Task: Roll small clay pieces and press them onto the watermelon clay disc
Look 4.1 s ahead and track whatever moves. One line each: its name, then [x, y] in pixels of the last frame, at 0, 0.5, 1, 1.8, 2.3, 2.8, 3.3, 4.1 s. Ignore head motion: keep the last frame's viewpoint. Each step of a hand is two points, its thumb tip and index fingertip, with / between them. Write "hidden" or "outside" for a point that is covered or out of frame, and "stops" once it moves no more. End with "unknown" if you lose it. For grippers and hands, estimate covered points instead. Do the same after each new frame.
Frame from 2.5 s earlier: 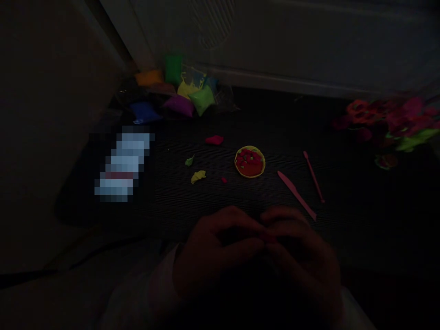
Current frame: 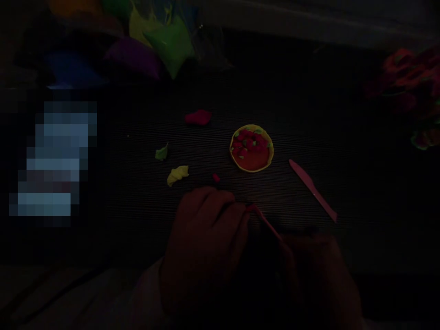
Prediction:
thin pink sculpting tool: [272, 229] [269, 230] [268, 228] [267, 229] [266, 228] [267, 229] [298, 277] [300, 309]
small dark red clay piece: [250, 208] [251, 208] [250, 203] [249, 208] [249, 207] [250, 207] [271, 239] [271, 267]
left hand: [244, 217]/[246, 211] [244, 217]/[245, 212] [238, 214]/[250, 198] [236, 212]/[245, 195] [236, 213]/[245, 197] [236, 212]/[245, 198] [255, 244]/[269, 228] [271, 276]/[286, 272]
right hand: [281, 247]/[273, 247] [275, 247]/[268, 248] [273, 240]/[267, 243] [278, 245]/[271, 246] [274, 244]/[270, 247] [276, 245]/[271, 246] [306, 282]/[290, 278] [306, 304]/[300, 302]

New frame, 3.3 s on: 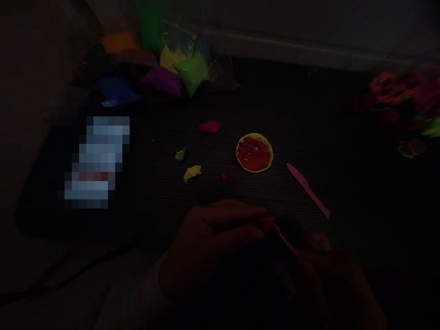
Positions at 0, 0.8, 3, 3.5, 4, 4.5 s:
thin pink sculpting tool: [286, 243] [285, 261] [362, 181] [351, 182] stops
small dark red clay piece: [268, 223] [267, 239] [248, 250] [275, 252] [284, 266] [279, 256]
left hand: [255, 226]/[267, 214] [267, 246]/[277, 241] [250, 254]/[256, 246] [267, 249]/[283, 248] [290, 279]/[294, 264] [285, 267]/[286, 258]
right hand: [296, 259]/[284, 257] [296, 275]/[290, 272] [358, 199]/[363, 192] [348, 231]/[342, 209] [296, 266]/[277, 247] [290, 263]/[275, 252]

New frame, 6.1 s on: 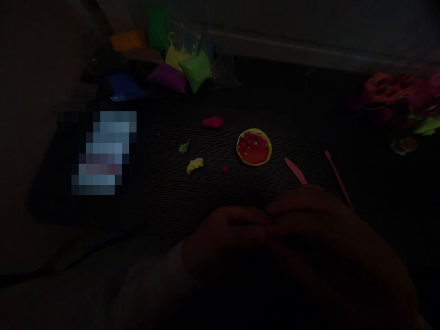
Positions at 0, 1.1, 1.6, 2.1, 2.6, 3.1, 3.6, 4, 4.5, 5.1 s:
small dark red clay piece: [269, 230] [268, 225] [276, 203] [263, 175] [264, 181] stops
green clay lump: [184, 148] [184, 148] [184, 148] [183, 142] [198, 162] [262, 236] [250, 229] [243, 232] [195, 143] [197, 143]
tiny green clay bit: hidden hidden hidden hidden hidden hidden hidden hidden [293, 211] [284, 204]
left hand: [273, 234]/[274, 228] [271, 230]/[272, 224] [258, 210]/[270, 209] [183, 155]/[183, 144] [208, 176]/[208, 160] [269, 240]/[274, 242] [259, 237]/[259, 239] [256, 236]/[254, 237] [197, 144]/[196, 139] [198, 144]/[194, 136]
right hand: [276, 237]/[268, 231] [272, 231]/[268, 227] [283, 210]/[279, 203] [266, 186]/[262, 180] [295, 201]/[289, 184] [280, 248]/[264, 239] [266, 248]/[257, 244] [314, 231]/[317, 231] [289, 218]/[285, 202] [289, 209]/[279, 193]

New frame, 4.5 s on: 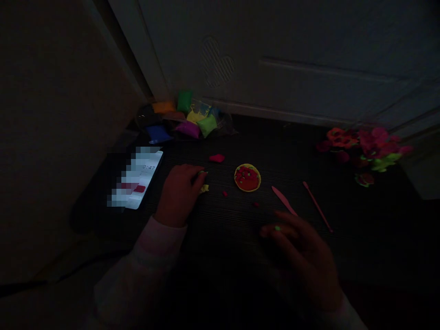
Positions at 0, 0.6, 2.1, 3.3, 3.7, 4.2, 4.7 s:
left hand: [206, 174]/[205, 170] [207, 174]/[204, 167] [211, 187]/[212, 187] [201, 176]/[201, 171] [204, 178]/[205, 177] [203, 181]/[204, 180] [201, 180]/[203, 179]
right hand: [274, 234]/[271, 221] [276, 228]/[268, 214] [283, 253]/[282, 256] [254, 232]/[245, 223] [247, 230]/[245, 226] [250, 248]/[246, 225] [248, 261]/[245, 230]

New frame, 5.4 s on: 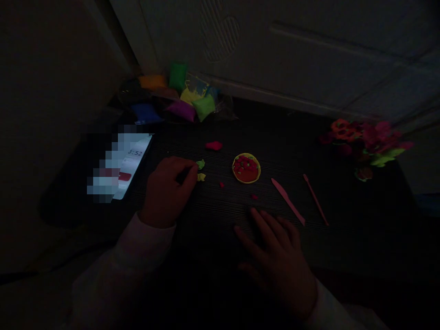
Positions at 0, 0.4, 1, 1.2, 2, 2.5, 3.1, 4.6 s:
tiny green clay bit: hidden hidden [243, 220] [242, 221] [237, 225] [243, 214] hidden [249, 208]
right hand: [240, 259]/[237, 226] [240, 256]/[239, 222] [239, 255]/[240, 222] [238, 258]/[236, 225] [238, 256]/[237, 224] [240, 249]/[241, 217] [240, 252]/[239, 221] [244, 245]/[246, 213]

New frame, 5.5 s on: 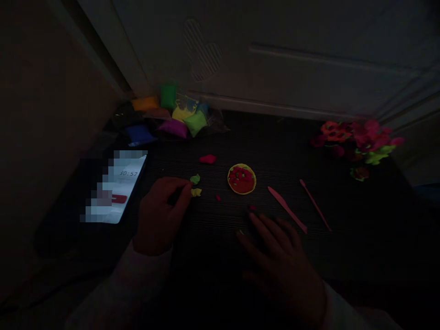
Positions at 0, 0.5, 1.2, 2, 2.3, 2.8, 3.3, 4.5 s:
tiny green clay bit: [239, 232] [241, 230] [244, 227] hidden hidden hidden hidden [255, 221]
left hand: [190, 186]/[191, 186] [190, 187]/[192, 186] [190, 188]/[191, 186] [191, 187]/[191, 186] [190, 187]/[192, 186] [191, 188]/[191, 187] [190, 187]/[191, 186] [250, 230]/[258, 226]
right hand: [245, 263]/[239, 231] [244, 266]/[240, 230] [258, 258]/[252, 226] [247, 259]/[243, 223] [247, 268]/[240, 231] [250, 262]/[242, 229] [253, 261]/[246, 231] [277, 272]/[260, 226]

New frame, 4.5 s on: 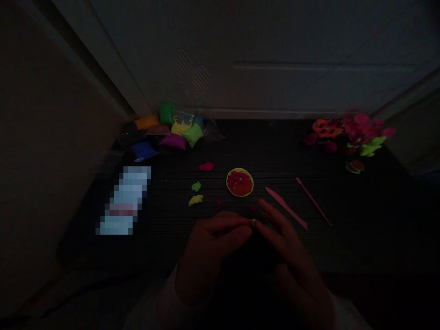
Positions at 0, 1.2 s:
tiny green clay bit: [254, 221] [239, 218]
left hand: [248, 228]/[255, 224] [243, 222]/[241, 217]
right hand: [275, 266]/[256, 224] [258, 215]/[256, 202]

